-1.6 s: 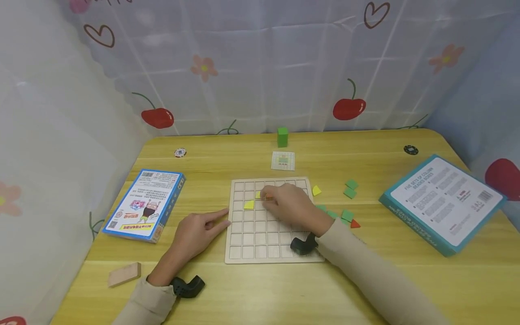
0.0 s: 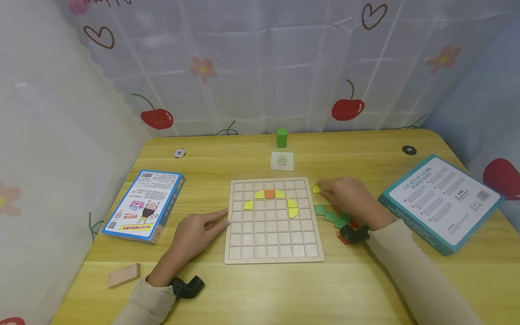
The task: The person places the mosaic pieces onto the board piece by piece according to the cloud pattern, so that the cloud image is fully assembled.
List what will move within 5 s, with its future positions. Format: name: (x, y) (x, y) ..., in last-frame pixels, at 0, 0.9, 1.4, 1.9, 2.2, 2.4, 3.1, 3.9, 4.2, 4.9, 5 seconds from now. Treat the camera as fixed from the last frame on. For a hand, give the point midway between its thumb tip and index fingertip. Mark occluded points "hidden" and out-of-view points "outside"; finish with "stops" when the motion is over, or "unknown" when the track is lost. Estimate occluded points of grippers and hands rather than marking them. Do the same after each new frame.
yellow quarter-circle tile: (316, 190) (251, 218) (247, 218) stops
right hand: (320, 189) (256, 216) (249, 214) (246, 219) (246, 220) (247, 218) (255, 211) (316, 199) (322, 210) stops

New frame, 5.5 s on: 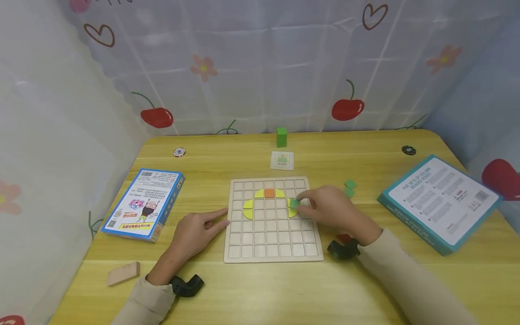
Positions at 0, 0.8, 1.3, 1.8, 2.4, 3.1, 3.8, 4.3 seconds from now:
green square tile: (294, 204) (259, 204) stops
green square tile: (331, 215) (331, 215) (331, 215) (331, 215) (331, 215) (330, 215) (327, 215) (305, 197)
right hand: (299, 206) (263, 204) (264, 203) (297, 209) (340, 221) (336, 219) (334, 218) (311, 203)

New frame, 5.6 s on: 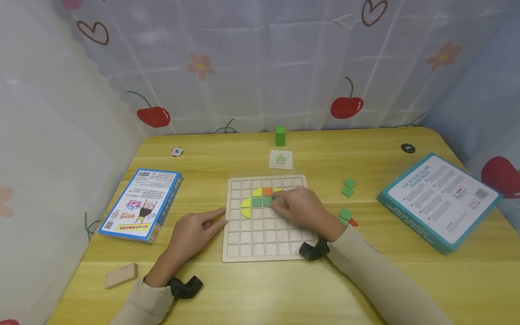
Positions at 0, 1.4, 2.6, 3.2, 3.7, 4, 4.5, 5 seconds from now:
green square tile: (345, 214) (344, 214) (340, 217) (338, 216) (299, 214) (285, 207) (279, 201) (279, 201)
right hand: (273, 201) (347, 214) (349, 216) (339, 217) (301, 216) (287, 208) (280, 202) (289, 203)

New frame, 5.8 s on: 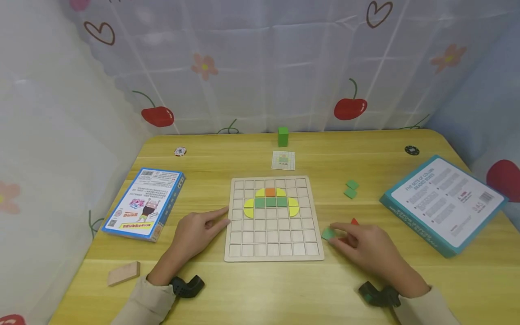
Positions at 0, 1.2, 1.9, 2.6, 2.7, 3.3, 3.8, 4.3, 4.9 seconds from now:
green square tile: (328, 234) (291, 231) (282, 212) stops
green square tile: (350, 193) (350, 193) (350, 193) (350, 193) (350, 193) (350, 192) (350, 192) (348, 190) (282, 206)
right hand: (330, 235) (295, 233) (285, 212) (297, 209) (307, 206) (355, 195) (355, 195) (351, 193) (288, 210)

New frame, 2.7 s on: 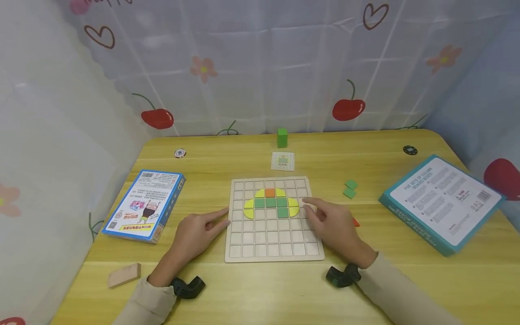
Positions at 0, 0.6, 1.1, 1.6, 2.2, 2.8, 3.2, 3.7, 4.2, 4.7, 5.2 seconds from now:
green square tile: (349, 193) (349, 192) (349, 192) (347, 190) (282, 206) (272, 212) stops
green square tile: (351, 184) (351, 184) (351, 184) (351, 184) (351, 184) (351, 184) (351, 184) (351, 184) (351, 185) (350, 186) (307, 194)
right hand: (306, 206) (354, 195) (354, 195) (350, 193) (287, 210) (275, 213) (281, 212) (334, 188) (351, 187) (353, 186) (312, 197)

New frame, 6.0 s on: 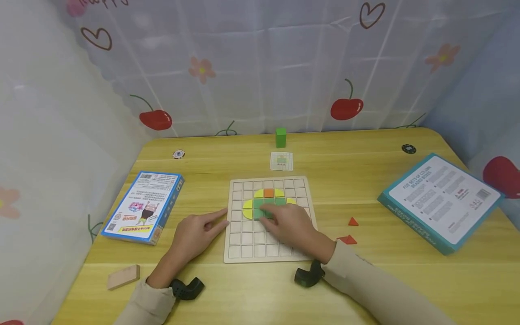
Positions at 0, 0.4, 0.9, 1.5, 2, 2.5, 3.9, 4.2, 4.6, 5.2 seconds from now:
red triangle tile: (344, 239) (344, 239) (344, 239) (344, 239) (341, 237) (323, 235) (259, 226) stops
right hand: (262, 214) (267, 212) (312, 222) (345, 241) (344, 240) (325, 238) (261, 225) (279, 217) (326, 227) (353, 239)

